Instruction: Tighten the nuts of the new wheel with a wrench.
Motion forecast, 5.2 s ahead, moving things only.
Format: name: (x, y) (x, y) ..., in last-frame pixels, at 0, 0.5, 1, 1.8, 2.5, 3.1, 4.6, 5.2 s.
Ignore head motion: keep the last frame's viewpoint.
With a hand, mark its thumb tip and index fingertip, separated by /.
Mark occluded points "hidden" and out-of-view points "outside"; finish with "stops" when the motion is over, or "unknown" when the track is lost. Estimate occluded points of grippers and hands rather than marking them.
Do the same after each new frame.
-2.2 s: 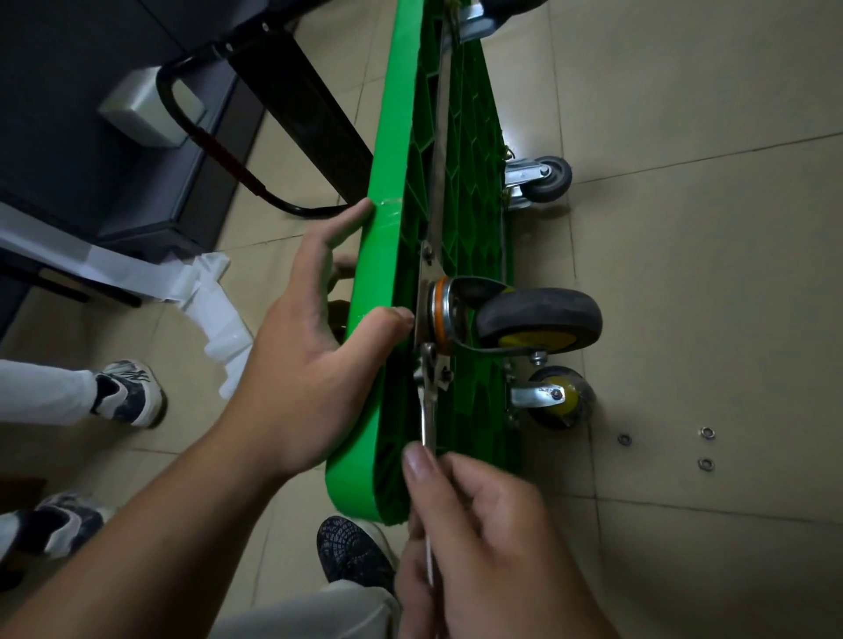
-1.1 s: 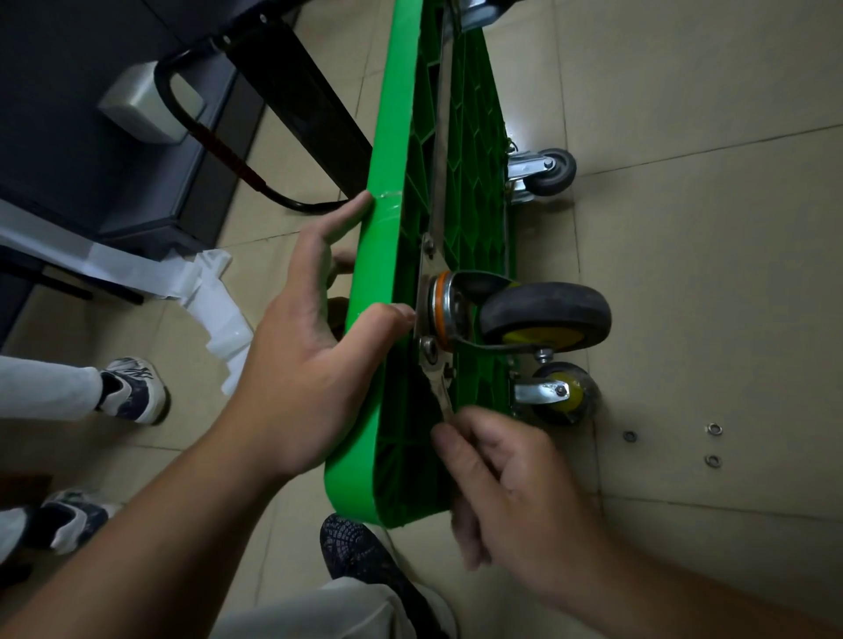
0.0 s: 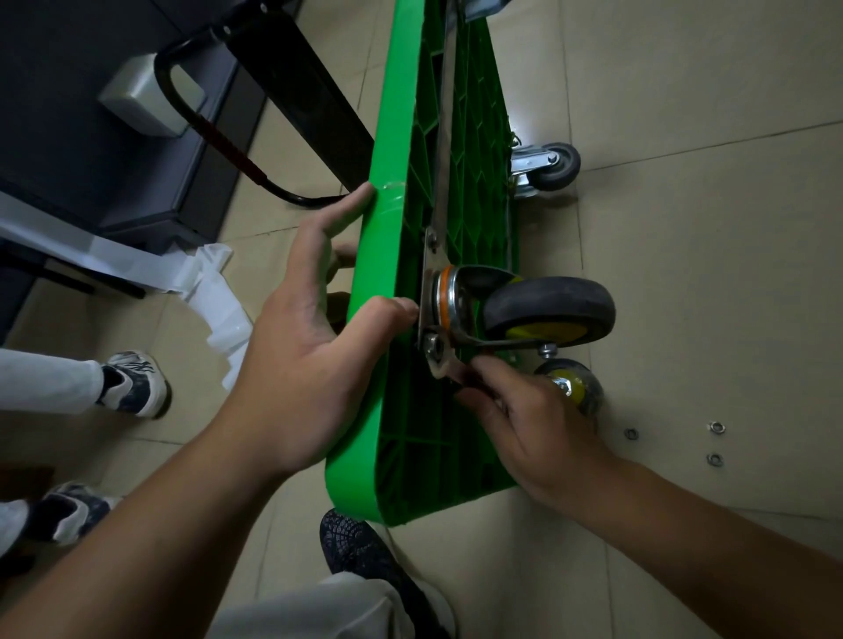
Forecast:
silver open-ended wrench: (461, 373) (433, 423) (468, 377) (445, 388) (470, 375) (456, 370) (449, 378) (407, 463)
right hand: (459, 384)/(455, 383) (406, 455)/(403, 546) (475, 383)/(474, 394) (432, 410)/(443, 472) (474, 390)/(472, 404) (449, 387)/(453, 395) (459, 395)/(447, 418) (395, 543)/(387, 567)

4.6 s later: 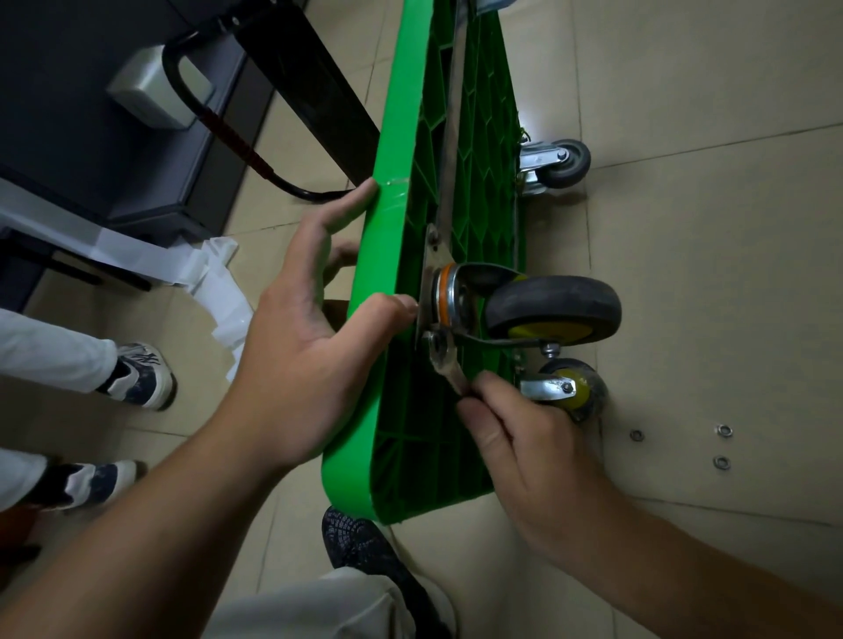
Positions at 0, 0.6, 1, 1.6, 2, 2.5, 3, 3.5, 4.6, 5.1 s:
silver open-ended wrench: (456, 377) (415, 463) (477, 398) (458, 365) (446, 385) (430, 448) (471, 369) (449, 381) (474, 466) (497, 408)
right hand: (467, 395)/(453, 417) (403, 545)/(393, 566) (498, 392)/(493, 401) (467, 372)/(456, 358) (450, 410)/(453, 437) (428, 527)/(394, 518) (479, 371)/(473, 382) (450, 395)/(438, 418) (433, 397)/(452, 527) unknown

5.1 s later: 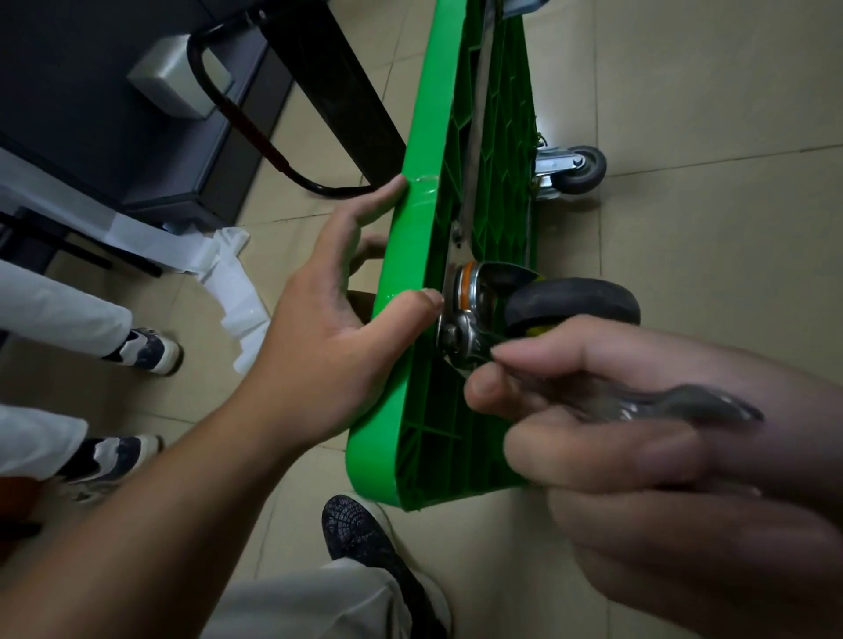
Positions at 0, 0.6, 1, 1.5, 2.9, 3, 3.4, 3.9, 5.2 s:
silver open-ended wrench: (515, 404) (534, 357) (486, 365) (464, 401) (458, 397) (465, 462) (486, 429) (473, 368) (486, 393)

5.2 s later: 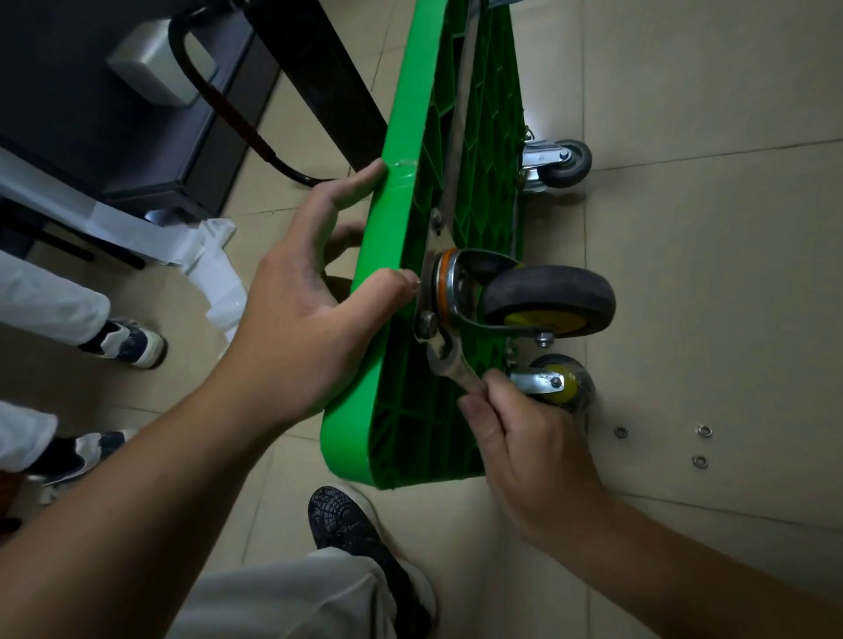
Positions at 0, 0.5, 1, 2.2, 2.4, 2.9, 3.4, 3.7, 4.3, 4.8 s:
silver open-ended wrench: (466, 377) (453, 346) (458, 345) (407, 412) (481, 357) (456, 348) (435, 429) (433, 427) (448, 352) (431, 471)
right hand: (472, 387)/(478, 413) (454, 355)/(449, 368) (462, 352)/(463, 370) (369, 526)/(364, 508) (491, 368)/(483, 366) (465, 358)/(461, 360) (391, 418)/(400, 527) (415, 489)/(413, 474) (450, 370)/(450, 387) (393, 399)/(393, 514)

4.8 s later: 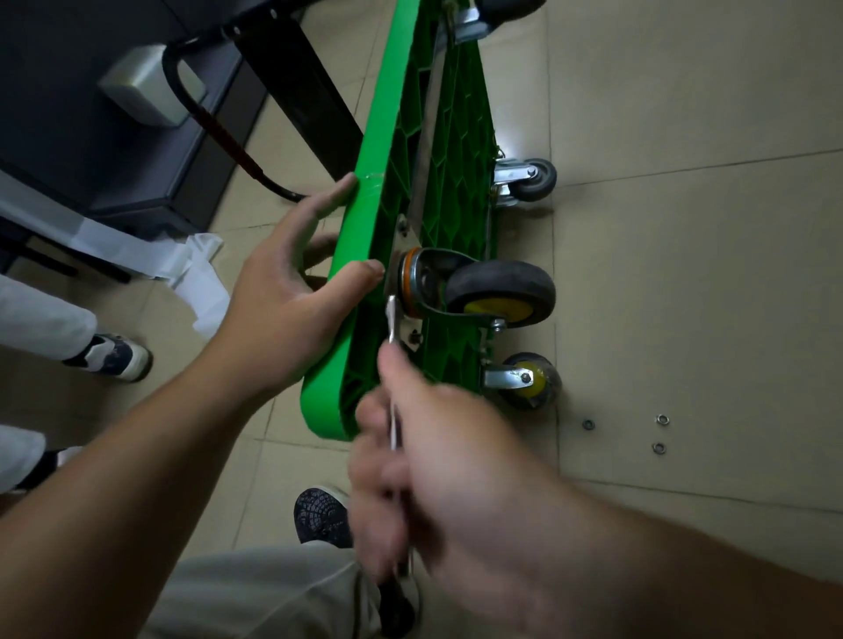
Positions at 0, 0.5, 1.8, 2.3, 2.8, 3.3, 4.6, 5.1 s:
silver open-ended wrench: (394, 415) (419, 362) (392, 362) (397, 305) (370, 359) (404, 317) (414, 332) (401, 305)
small steel nut: (394, 311) (393, 306) (393, 306) (373, 280) (365, 275) (370, 276) (370, 276) (377, 278)
left hand: (374, 262)/(353, 173) (372, 330)/(354, 246) (336, 278)/(317, 212) (333, 277)/(315, 211) (336, 273)/(320, 208) stops
right hand: (363, 357)/(363, 452) (429, 369)/(438, 387) (382, 385)/(395, 417) (401, 310)/(412, 338) (359, 317)/(359, 394) (407, 321)/(420, 357) (415, 332)/(427, 355) (403, 312)/(413, 342)

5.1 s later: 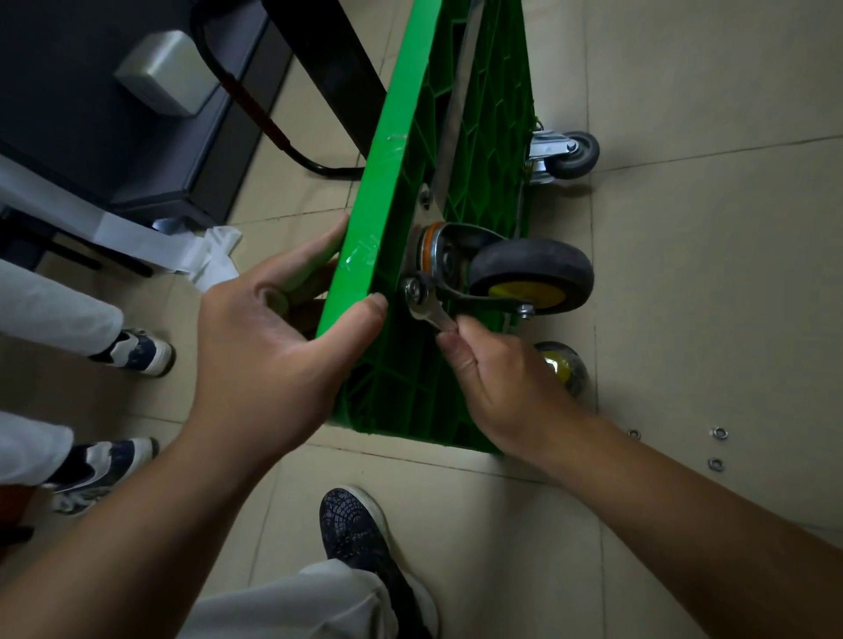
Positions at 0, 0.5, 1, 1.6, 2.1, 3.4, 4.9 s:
silver open-ended wrench: (439, 318) (424, 317) (427, 331) (450, 303) (434, 308) (440, 306) (442, 347)
left hand: (371, 287)/(343, 205) (370, 289)/(344, 208) (375, 280)/(350, 201) (375, 280)/(349, 200) (371, 281)/(350, 196) (377, 278)/(354, 199) (379, 272)/(350, 197)
right hand: (442, 328)/(451, 358) (427, 334)/(444, 397) (422, 347)/(432, 432) (462, 315)/(464, 350) (442, 317)/(455, 358) (448, 313)/(462, 356) (432, 373)/(441, 447)

